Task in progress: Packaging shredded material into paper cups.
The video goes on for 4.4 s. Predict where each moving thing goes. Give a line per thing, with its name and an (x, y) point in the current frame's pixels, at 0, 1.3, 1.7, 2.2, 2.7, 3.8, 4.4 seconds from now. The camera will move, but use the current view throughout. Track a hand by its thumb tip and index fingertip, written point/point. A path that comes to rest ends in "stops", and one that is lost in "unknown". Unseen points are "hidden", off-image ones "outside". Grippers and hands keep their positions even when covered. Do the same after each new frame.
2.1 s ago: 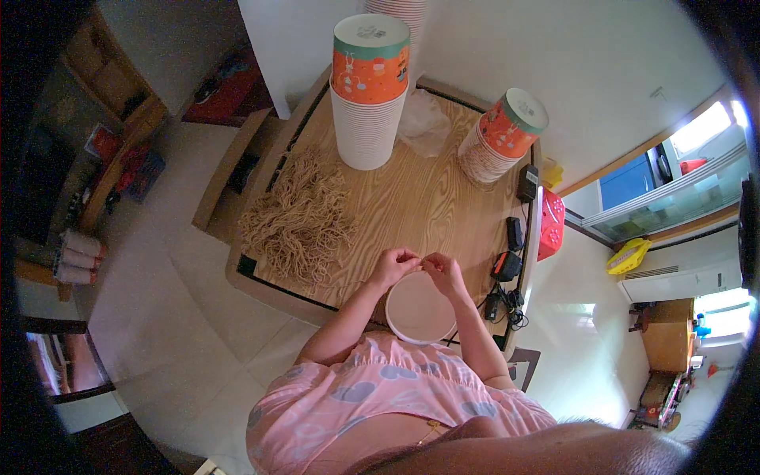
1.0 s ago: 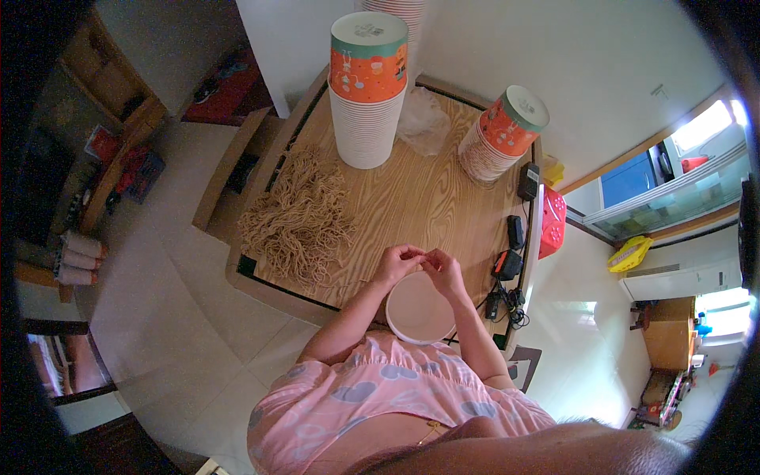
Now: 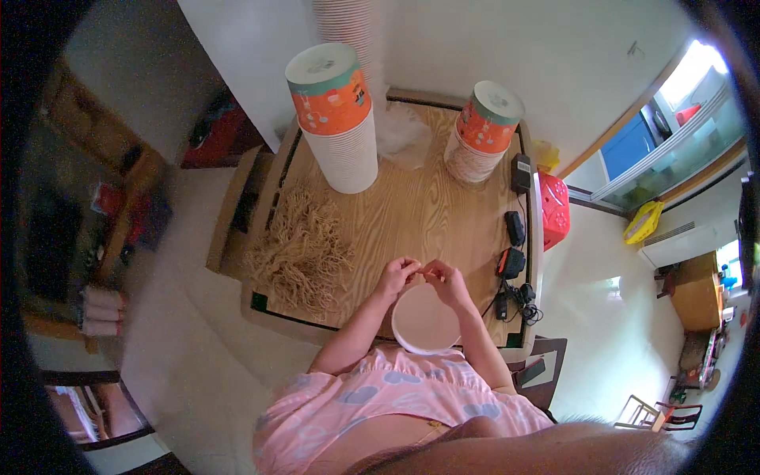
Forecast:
orange and teal paper cup with white interior: (426, 317) (423, 313) (418, 318) (417, 319) (417, 320) (412, 319) (409, 321)
left hand: (418, 263)/(418, 266) (419, 254)/(419, 255) (419, 262)/(420, 262) (419, 263)/(418, 263) (414, 261)/(412, 259) (413, 280)/(412, 279) (410, 280)/(411, 279)
right hand: (428, 275)/(426, 274) (423, 257)/(419, 263) (424, 268)/(421, 275) (423, 269)/(421, 274) (424, 263)/(419, 271) (426, 276)/(425, 278) (423, 276)/(420, 282)

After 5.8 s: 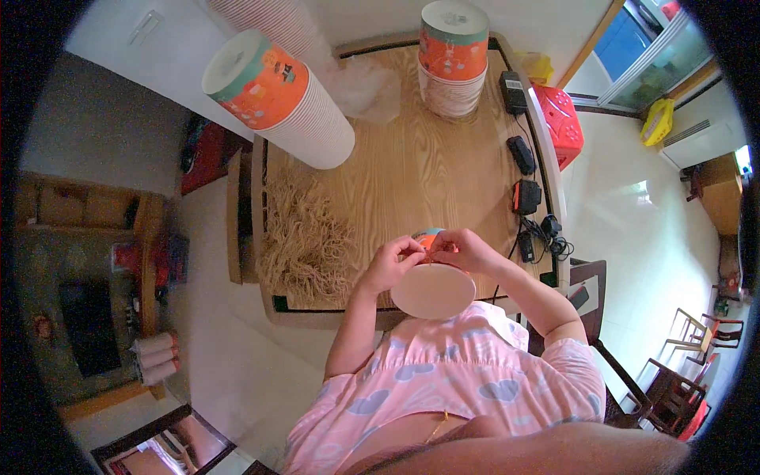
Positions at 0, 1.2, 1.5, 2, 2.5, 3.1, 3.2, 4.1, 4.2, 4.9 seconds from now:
orange and teal paper cup with white interior: (432, 280) (434, 282) (435, 282) (433, 283) (434, 282) (429, 252) (427, 263) (409, 271) (411, 273) (415, 279)
single piece of brown twine: (429, 253) (434, 265) (435, 266) (437, 269) (435, 268) (410, 243) (411, 239) (428, 256) (433, 277) (426, 256)
left hand: (422, 256)/(421, 253) (431, 258)/(428, 255) (427, 261)/(424, 256) (427, 266)/(427, 262) (430, 263)/(426, 258) (374, 247)/(370, 247) (374, 245)/(370, 245) (441, 301)/(438, 298) (432, 308)/(430, 304) (430, 276)/(405, 238)
right hand: (433, 257)/(434, 256) (445, 273)/(440, 265) (447, 275)/(442, 259) (446, 278)/(441, 263) (446, 276)/(440, 266) (468, 243)/(469, 216) (464, 250)/(465, 220) (426, 270)/(424, 276) (429, 252)/(423, 258) (427, 260)/(414, 252)

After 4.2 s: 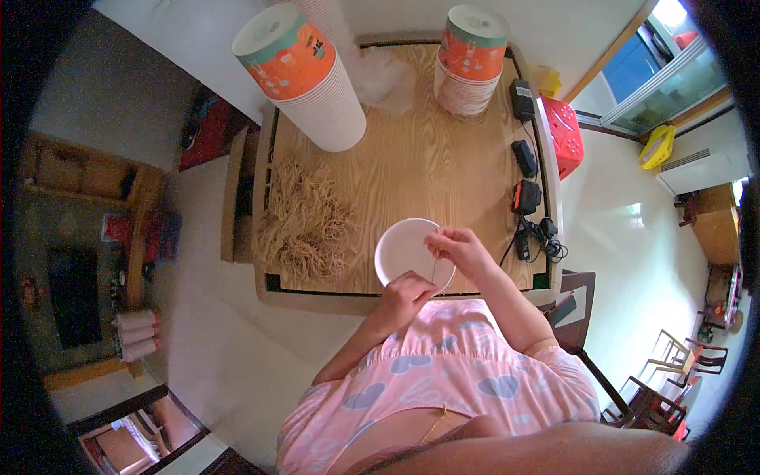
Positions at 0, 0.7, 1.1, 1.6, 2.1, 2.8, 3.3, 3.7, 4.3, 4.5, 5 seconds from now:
single piece of brown twine: (435, 261) (434, 235) (439, 227) (428, 241) (425, 237) (418, 230) stops
left hand: (431, 292)/(430, 288) (436, 254)/(415, 215) (426, 239)/(427, 241) (425, 246)/(423, 244) (421, 240)/(420, 237) (409, 233)/(410, 236) (411, 232)/(412, 234) stops
right hand: (434, 236)/(427, 242) (434, 239)/(422, 231) (455, 216)/(443, 213) (430, 230)/(436, 244) (428, 241)/(430, 240) (435, 240)/(428, 222) (435, 240)/(427, 225) (436, 240)/(427, 223) (430, 238)/(426, 224) (427, 226)/(421, 226) (424, 224)/(419, 227)

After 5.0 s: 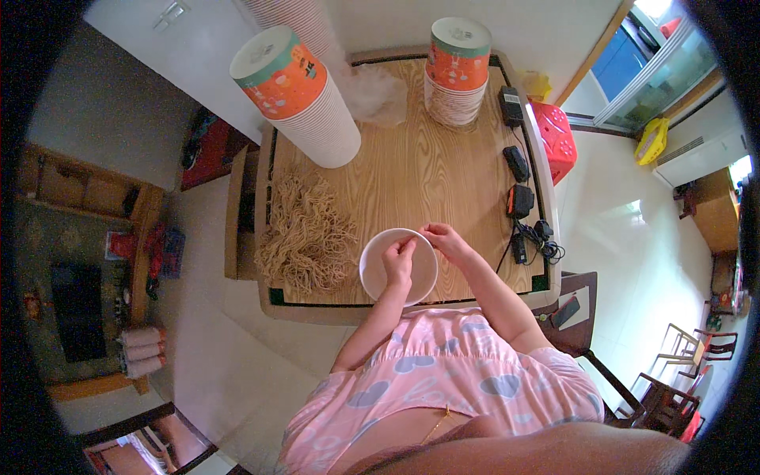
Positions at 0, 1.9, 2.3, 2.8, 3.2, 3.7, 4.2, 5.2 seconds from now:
orange and teal paper cup with white interior: (399, 267) (428, 280) stops
left hand: (414, 240)/(413, 239) (406, 232)/(407, 233) (408, 240)/(408, 240) (406, 237)/(406, 236) (403, 234)/(403, 234) stops
right hand: (421, 232)/(417, 236) (416, 251)/(415, 244) (418, 242)/(420, 239) (416, 245)/(419, 240) (414, 243)/(419, 237) (414, 242)/(418, 239) (416, 241)/(417, 239) (412, 246)/(416, 241)

